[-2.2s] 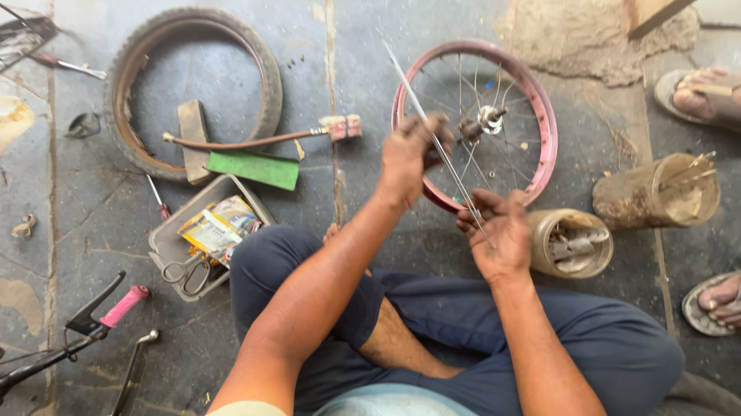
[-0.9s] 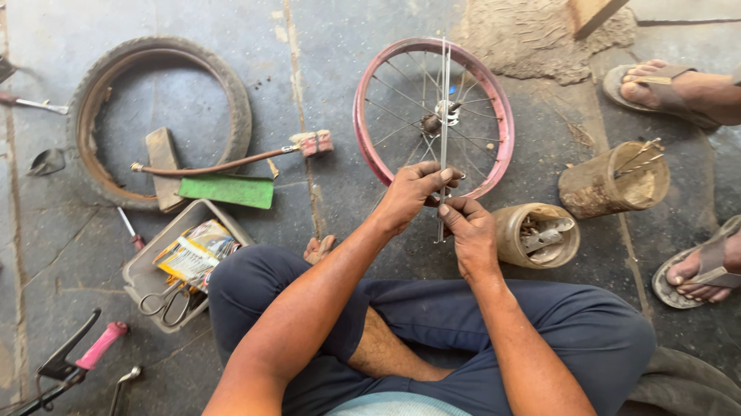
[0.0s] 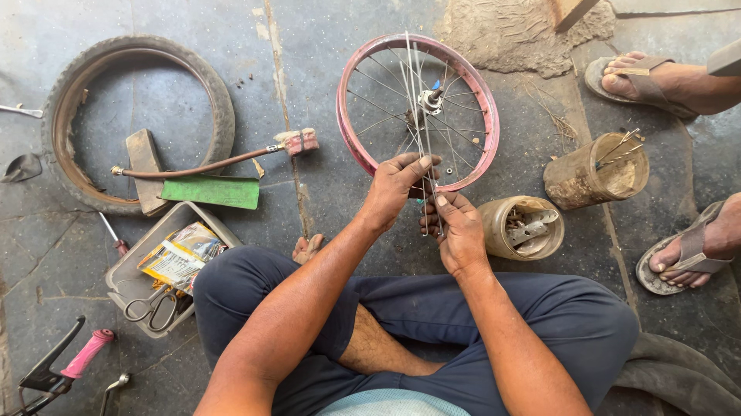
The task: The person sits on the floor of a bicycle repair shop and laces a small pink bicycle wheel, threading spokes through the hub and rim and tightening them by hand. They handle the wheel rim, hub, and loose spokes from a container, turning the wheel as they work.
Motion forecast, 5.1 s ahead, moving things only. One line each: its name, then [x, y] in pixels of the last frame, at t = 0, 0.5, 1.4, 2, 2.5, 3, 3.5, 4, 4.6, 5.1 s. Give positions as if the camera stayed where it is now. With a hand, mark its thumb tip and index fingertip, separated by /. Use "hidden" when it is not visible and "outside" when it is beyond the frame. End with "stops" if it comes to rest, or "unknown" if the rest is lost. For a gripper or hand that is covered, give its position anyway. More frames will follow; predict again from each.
small pink bicycle wheel: [418, 114] [418, 114] [418, 114] [418, 114] [418, 114] [418, 114] [416, 134] [415, 140] [400, 160] [406, 156]
bunch of steel spokes: [421, 136] [410, 136] [389, 142] [357, 127] [386, 144] [434, 206] [405, 262] stops
single steel spoke: hidden hidden [402, 144] [412, 146] [499, 165] [558, 204] [537, 229] [490, 238] [500, 209] [448, 154]
left hand: [425, 159]/[437, 160] [418, 151]/[429, 150] [388, 136]/[394, 132] [349, 115]/[356, 112] [384, 127]/[392, 127] [416, 216]/[416, 210] [437, 200]/[433, 187] [412, 226]/[404, 213] [461, 235]/[456, 233] [444, 204]/[439, 208]
right hand: [442, 198]/[434, 197] [437, 202]/[430, 205] [485, 194]/[483, 177] [510, 187]/[517, 171] [607, 185]/[618, 176] [672, 205]/[677, 195] [639, 196]/[648, 186] [571, 188]/[577, 178] [576, 167]/[581, 157] [451, 188]/[454, 178]

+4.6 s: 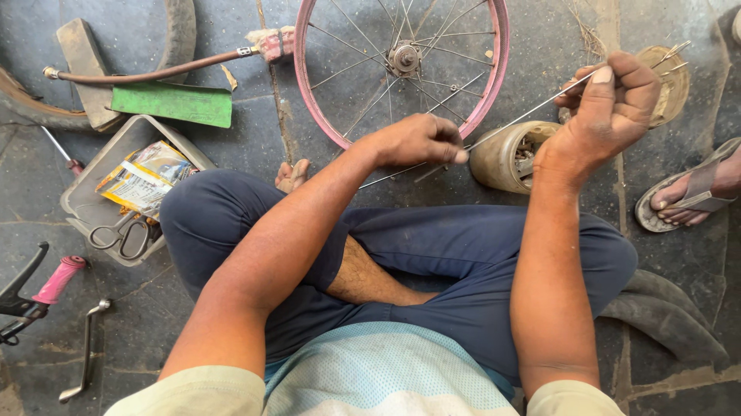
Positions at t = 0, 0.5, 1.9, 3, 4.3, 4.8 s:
small pink bicycle wheel: [401, 60] [406, 59] [404, 74] [404, 55] [402, 55] [424, 37]
single steel spoke: [509, 125] [456, 57] [423, 89] [419, 20] hidden hidden
left hand: [462, 155]/[456, 153] [445, 121]/[439, 125] [428, 110]/[424, 110] [426, 87]/[418, 79] unknown
right hand: [607, 75]/[615, 61] [457, 99]/[460, 88] [423, 134]/[426, 134] [423, 117]/[425, 116] [413, 121]/[421, 120] [422, 106]/[434, 98]

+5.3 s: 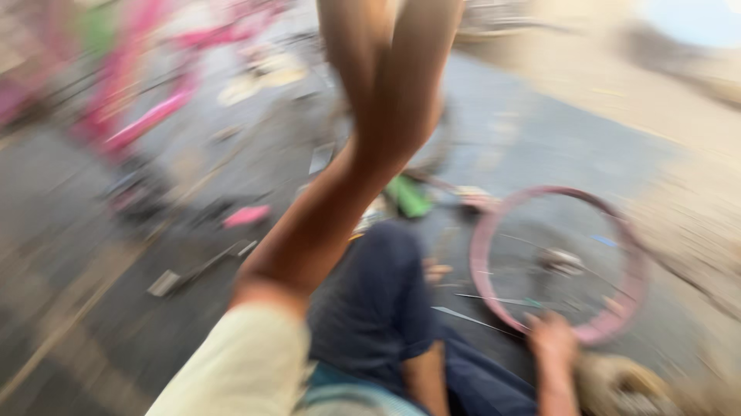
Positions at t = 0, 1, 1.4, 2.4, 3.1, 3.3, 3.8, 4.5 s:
small pink bicycle wheel: [558, 265] [539, 264] [544, 263] [544, 266] [540, 278] [541, 277] [542, 270] [539, 263]
single steel spoke: hidden [562, 258] [564, 261] [569, 267] [545, 293] [545, 294] [558, 284] [566, 271]
left hand: [470, 45]/outside [534, 301]/[527, 292] [539, 303]/[529, 296] [533, 306]/[530, 300] [536, 309]/[534, 301] [538, 308]/[535, 301] [536, 310]/[532, 303] [527, 297]/[521, 290]
right hand: [530, 313]/[541, 319] [517, 314]/[516, 316] [517, 320]/[517, 322] [514, 322]/[517, 322] [524, 326]/[523, 322] [522, 326]/[521, 323] [520, 327]/[521, 325] [499, 311]/[504, 312]

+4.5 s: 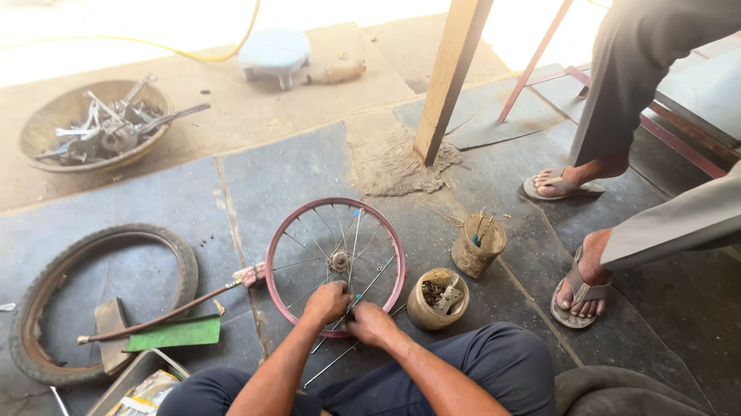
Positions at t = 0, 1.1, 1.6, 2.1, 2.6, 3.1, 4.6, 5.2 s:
single steel spoke: [353, 254] [352, 256] [362, 251] [358, 272] [360, 279] [359, 279] [354, 282] [358, 275]
left hand: [353, 295]/[347, 294] [348, 301]/[340, 298] [337, 299]/[337, 300] [343, 310]/[345, 304] [351, 316]/[344, 316] [353, 315]/[346, 308] stops
right hand: [347, 326]/[352, 321] [343, 328]/[346, 321] [366, 290]/[366, 284] [362, 266]/[356, 255] [370, 260]/[370, 256] [365, 263]/[363, 259] [357, 262]/[348, 258] [359, 260]/[353, 256]

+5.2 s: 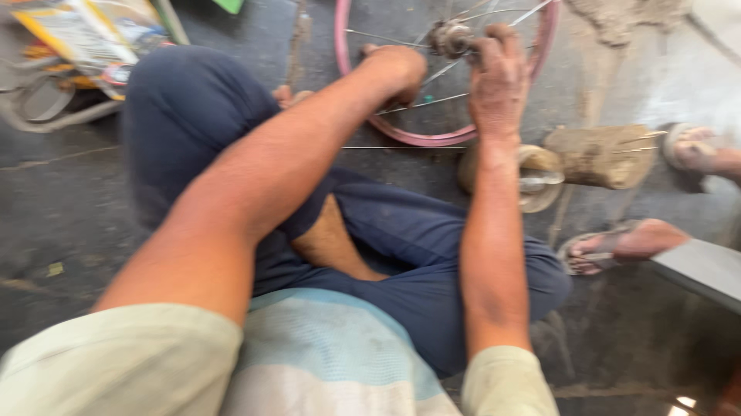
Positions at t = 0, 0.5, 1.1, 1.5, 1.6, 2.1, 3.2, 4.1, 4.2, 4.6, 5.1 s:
small pink bicycle wheel: [446, 42] [442, 40] [439, 40] [440, 39] [439, 39] [442, 41] [430, 27] [441, 28] [441, 26] [431, 26] [432, 24]
single steel spoke: [449, 68] [441, 69] [442, 67] [440, 66] [440, 66] [436, 69] [436, 49] [434, 53] [434, 52] [437, 47] [431, 44]
left hand: [402, 106]/[400, 93] [394, 105]/[399, 89] [389, 105]/[395, 92] [393, 105]/[395, 92] [396, 106]/[395, 94] [398, 103]/[394, 91] [395, 90]/[385, 80] unknown

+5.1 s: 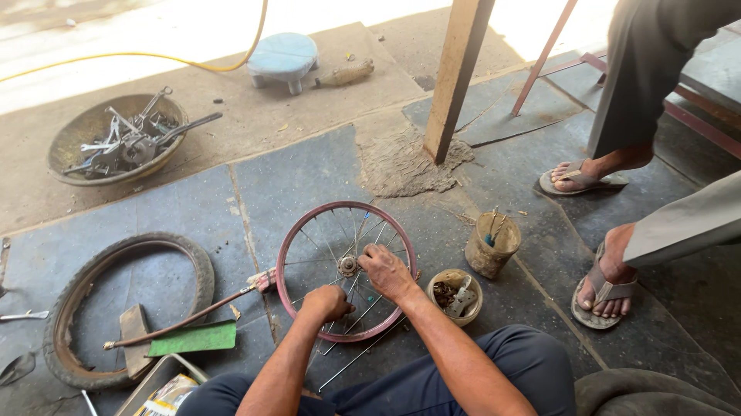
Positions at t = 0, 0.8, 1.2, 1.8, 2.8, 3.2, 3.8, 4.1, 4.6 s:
left hand: [353, 310]/[340, 307] [358, 305]/[352, 316] [357, 318]/[351, 323] [363, 319]/[356, 325] [356, 313]/[353, 312] [358, 313]/[355, 311] [355, 313]/[351, 315] [348, 314]/[344, 317] [348, 316]/[345, 312]
right hand: [371, 266]/[364, 263] [375, 261]/[372, 264] [378, 263]/[370, 263] [376, 263]/[374, 265] [368, 259]/[363, 257] [365, 262]/[367, 234] [368, 261]/[363, 254] stops

